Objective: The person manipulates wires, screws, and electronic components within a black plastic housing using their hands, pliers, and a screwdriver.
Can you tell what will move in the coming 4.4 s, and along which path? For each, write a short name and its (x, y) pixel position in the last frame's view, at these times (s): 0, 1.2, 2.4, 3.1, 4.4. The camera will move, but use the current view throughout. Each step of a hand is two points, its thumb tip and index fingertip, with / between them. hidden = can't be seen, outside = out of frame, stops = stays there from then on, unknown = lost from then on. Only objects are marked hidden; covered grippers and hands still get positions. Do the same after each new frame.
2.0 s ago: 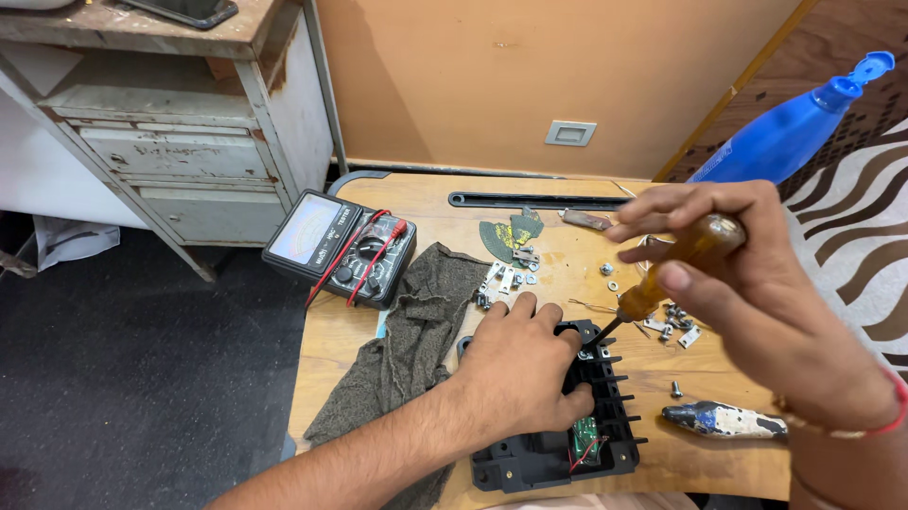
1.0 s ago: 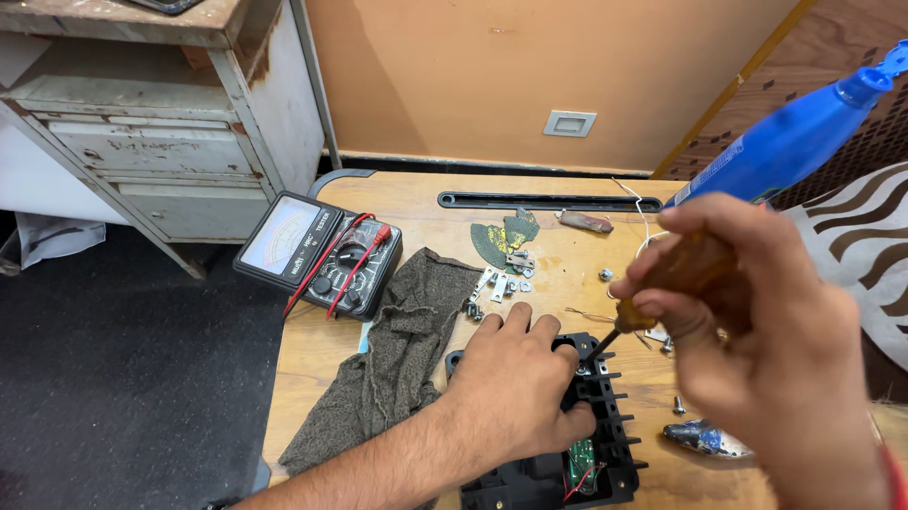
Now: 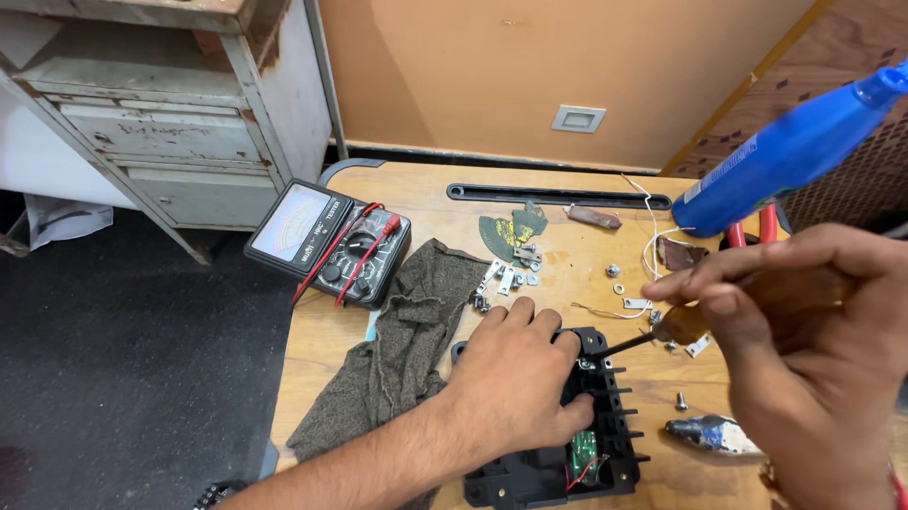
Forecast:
brown-handled screwdriver: (684, 323) hidden outside (803, 348) outside
black plastic housing: (548, 429) (553, 413) (559, 413) (546, 419) (546, 419)
left hand: (581, 410)/(549, 357) (589, 400)/(556, 360) (585, 375)/(568, 346) (561, 344)/(561, 330) (549, 355)/(559, 330)
right hand: (729, 291)/(768, 265) (699, 259)/(686, 318) (706, 394)/(698, 351) (688, 407)/(683, 373) (723, 399)/(724, 365)

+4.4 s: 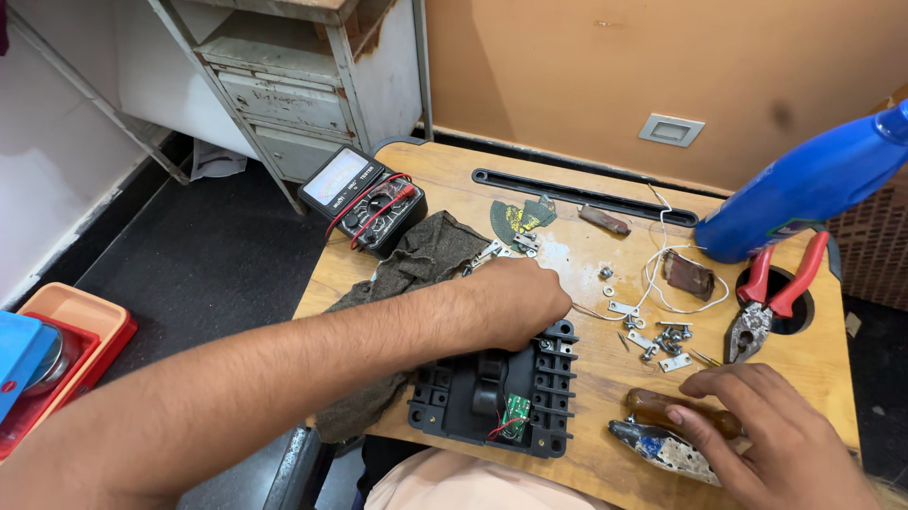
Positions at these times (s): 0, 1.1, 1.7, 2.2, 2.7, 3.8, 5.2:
black plastic housing: (495, 382) (495, 382) (495, 382) (495, 382) (502, 379) (512, 363) (512, 363)
dark grey cloth: (404, 280) (404, 280) (404, 280) (404, 280) (404, 280) (364, 343) (382, 292)
left hand: (517, 333)/(534, 315) (513, 328)/(525, 312) (527, 318)/(531, 317) (495, 302)/(491, 285) (450, 449)/(488, 297) (449, 266)/(448, 245) (405, 294)/(392, 241)
right hand: (681, 421)/(696, 391) (670, 427)/(682, 403) (675, 423)/(686, 402) (639, 412)/(649, 383) (538, 468)/(550, 308) (592, 264)/(594, 252) (400, 284)/(408, 265)

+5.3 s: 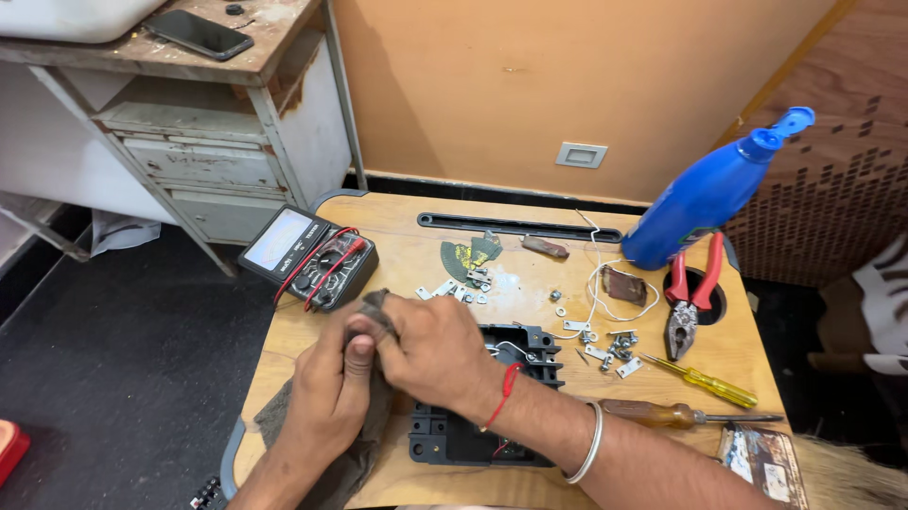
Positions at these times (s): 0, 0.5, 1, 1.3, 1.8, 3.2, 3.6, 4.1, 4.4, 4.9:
dark grey cloth: (366, 347) (374, 336) (327, 377) stops
white wire with stripped ends: (596, 293) (596, 293) (591, 296) (596, 290) (667, 272) (376, 278) (405, 302) (427, 275) (435, 274) (480, 291)
left hand: (372, 337)/(366, 308) (375, 321)/(381, 268) (438, 321)/(442, 294) (461, 340)/(463, 316) (529, 313)/(528, 275) (257, 188)/(274, 202) (316, 209)/(333, 227) (304, 183)/(326, 198) (322, 182)/(341, 194) (149, 200)/(181, 206)
right hand: (368, 328)/(382, 322) (610, 302)/(610, 291) (611, 314)/(616, 303) (616, 306)/(623, 300) (682, 311)/(666, 308) (615, 400)/(587, 394) (493, 360)/(480, 330) (496, 344)/(491, 350) (513, 354)/(491, 371) (601, 371)/(580, 372)

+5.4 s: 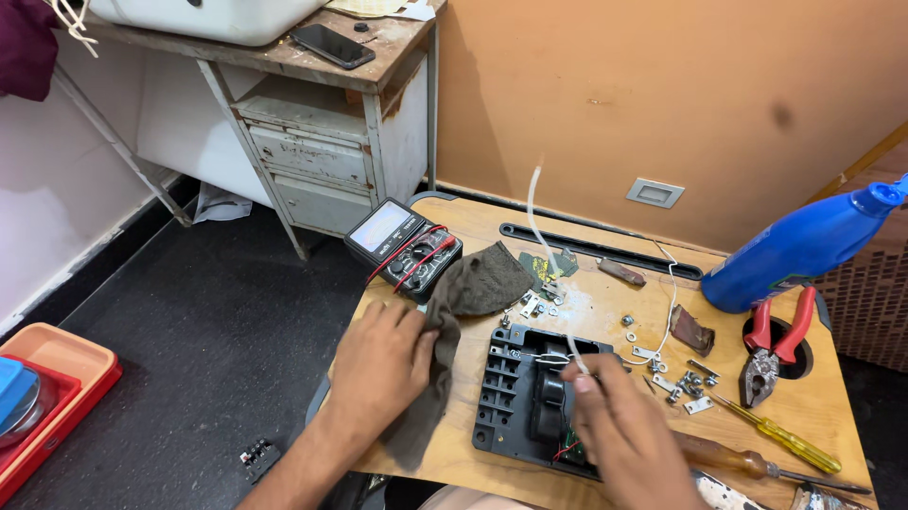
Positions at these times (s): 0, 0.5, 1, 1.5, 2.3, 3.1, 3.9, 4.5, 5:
dark grey cloth: (443, 337) (472, 282) (437, 255) (445, 256) (585, 355) (525, 363) (522, 391) (533, 305) (546, 312)
white wire with stripped ends: (553, 269) (434, 218) (478, 340) (639, 191) (638, 210) (672, 223) (732, 209) (509, 228) (544, 345)
left hand: (437, 337)/(421, 325) (466, 262)/(465, 248) (360, 197)/(385, 185) (391, 198)/(433, 194) (595, 278)/(578, 312) (529, 297)/(513, 335) (529, 313)/(530, 335) (514, 257)/(552, 271) (474, 230)/(498, 232)
right hand: (578, 376)/(566, 377) (483, 346)/(479, 320) (530, 415)/(524, 387) (655, 369)/(640, 361) (676, 173)/(635, 192) (748, 111)/(747, 122) (842, 83)/(824, 105) (545, 320)/(543, 276) (567, 365)/(567, 359)

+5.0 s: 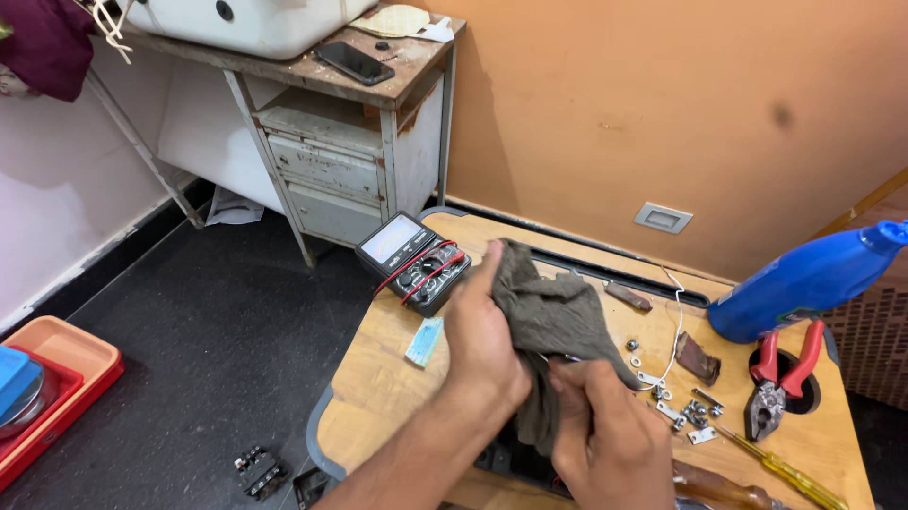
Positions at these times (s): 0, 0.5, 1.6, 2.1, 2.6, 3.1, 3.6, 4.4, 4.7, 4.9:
dark grey cloth: (550, 326) (551, 342) (650, 386) (539, 385) (407, 360) (394, 358) stops
white wire with stripped ends: (546, 358) (604, 336) (688, 369) (752, 421) (723, 374) (642, 387) (487, 356) (542, 342) (549, 351) (545, 350)
left hand: (481, 241)/(505, 244) (506, 261)/(558, 284) (605, 412)/(606, 379) (510, 406)/(518, 379) (477, 364)/(448, 295) (595, 410)/(631, 376) (573, 395)/(587, 380) (512, 345)/(526, 323) (518, 362)/(534, 342) (513, 361)/(529, 342)
right hand: (568, 380)/(569, 374) (627, 388)/(639, 366) (746, 316)/(734, 322) outside outside/(892, 395) (785, 376)/(757, 377) (647, 394)/(631, 373) (713, 403)/(707, 380) (650, 396)/(639, 366) (667, 414)/(630, 367)

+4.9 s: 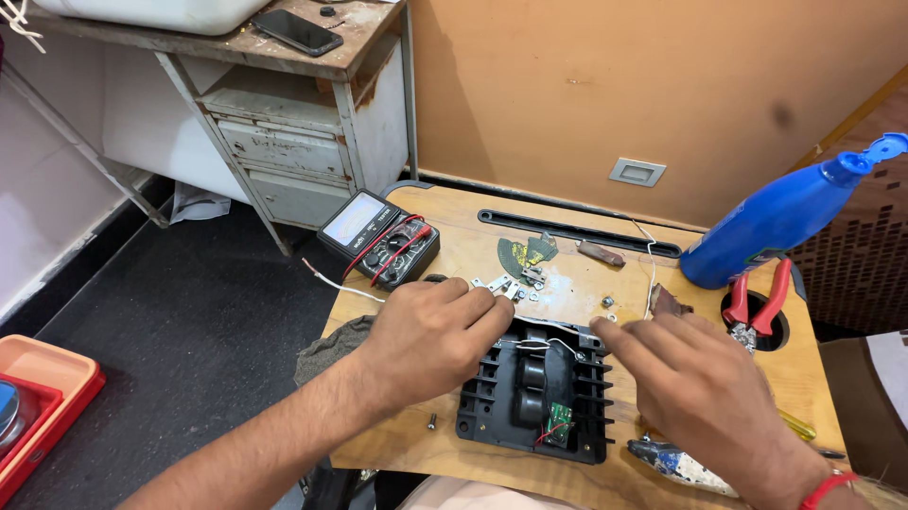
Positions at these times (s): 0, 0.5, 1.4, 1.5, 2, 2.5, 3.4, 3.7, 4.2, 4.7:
white wire with stripped ends: (515, 317) (519, 325) (400, 264) (400, 276) (538, 329) (530, 314) (536, 314) (523, 315) (531, 318) (532, 326)
left hand: (483, 332)/(497, 311) (488, 337)/(495, 318) (492, 313)/(507, 294) (492, 317)/(512, 294) (491, 336)/(520, 321) (495, 322)/(509, 301) (499, 327)/(528, 311) (482, 319)/(510, 297) (521, 311)/(503, 309) (517, 324)/(497, 328)
right hand: (640, 367)/(600, 326) (631, 353)/(591, 310) (597, 313)/(582, 298) (588, 302)/(585, 295) (601, 346)/(595, 346) (627, 352)/(612, 339) (587, 325)/(559, 307) (596, 323)/(569, 305) (611, 341)/(569, 305) (604, 344)/(571, 304)

